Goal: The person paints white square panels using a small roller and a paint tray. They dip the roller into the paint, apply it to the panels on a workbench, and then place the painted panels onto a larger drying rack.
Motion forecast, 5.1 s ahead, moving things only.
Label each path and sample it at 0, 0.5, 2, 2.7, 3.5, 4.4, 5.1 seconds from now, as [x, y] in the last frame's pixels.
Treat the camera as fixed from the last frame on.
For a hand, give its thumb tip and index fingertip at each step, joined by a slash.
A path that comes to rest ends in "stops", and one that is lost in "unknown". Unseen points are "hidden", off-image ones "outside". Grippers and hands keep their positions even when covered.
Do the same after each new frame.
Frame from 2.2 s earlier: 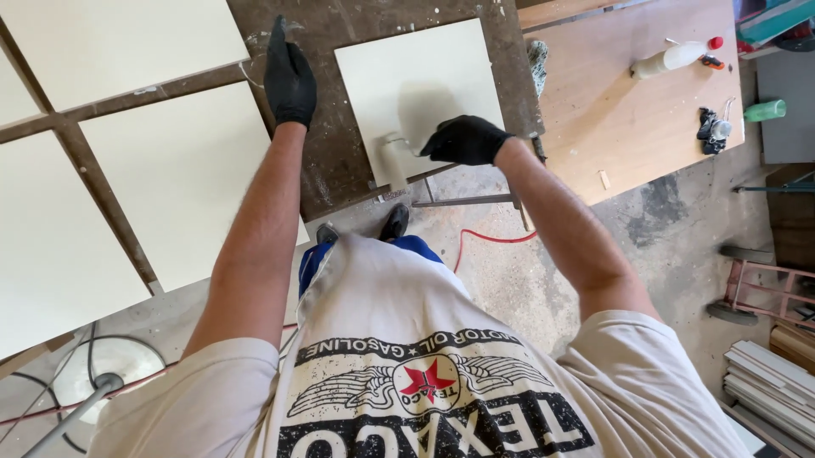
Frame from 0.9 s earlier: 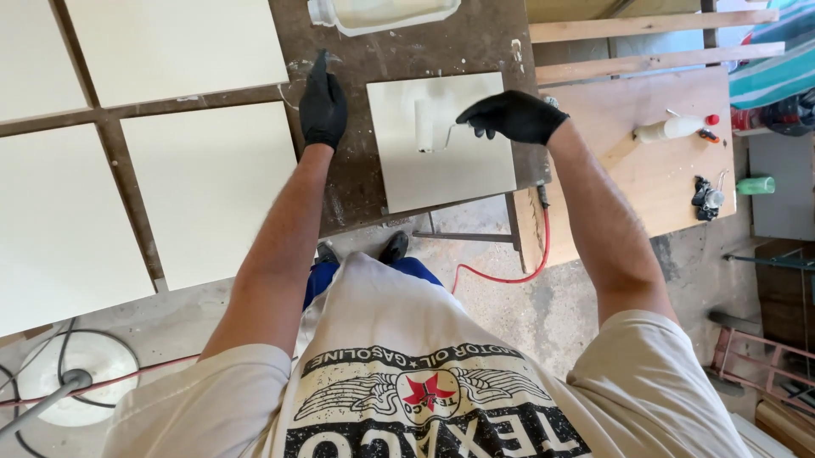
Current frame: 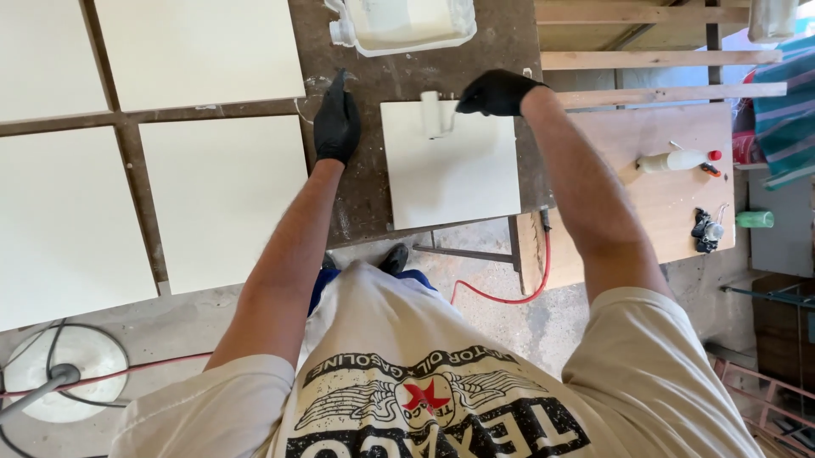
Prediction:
small paint roller: [432, 116] [442, 112] [481, 117] [414, 174] [504, 187] [513, 200] [501, 164]
right hand: [449, 106]/[453, 110] [461, 106]/[464, 114] [511, 121]/[504, 118] [457, 171]/[445, 171] [530, 194]/[521, 191] [527, 232]/[524, 216] [504, 194]/[502, 182]

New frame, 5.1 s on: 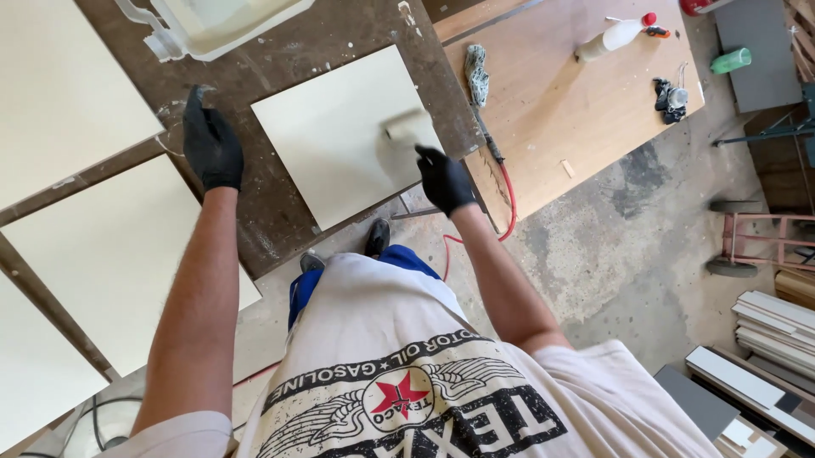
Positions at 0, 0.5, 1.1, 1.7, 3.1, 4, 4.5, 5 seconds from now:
small paint roller: [406, 127] [411, 117] [399, 59] [400, 58] [429, 117] [438, 156] [410, 88] [394, 50]
right hand: [420, 158]/[415, 145] [419, 151]/[415, 136] [410, 102]/[406, 92] [413, 95]/[407, 86] [440, 155]/[435, 142] [447, 186]/[441, 175] [419, 111]/[414, 100] [406, 85]/[404, 75]

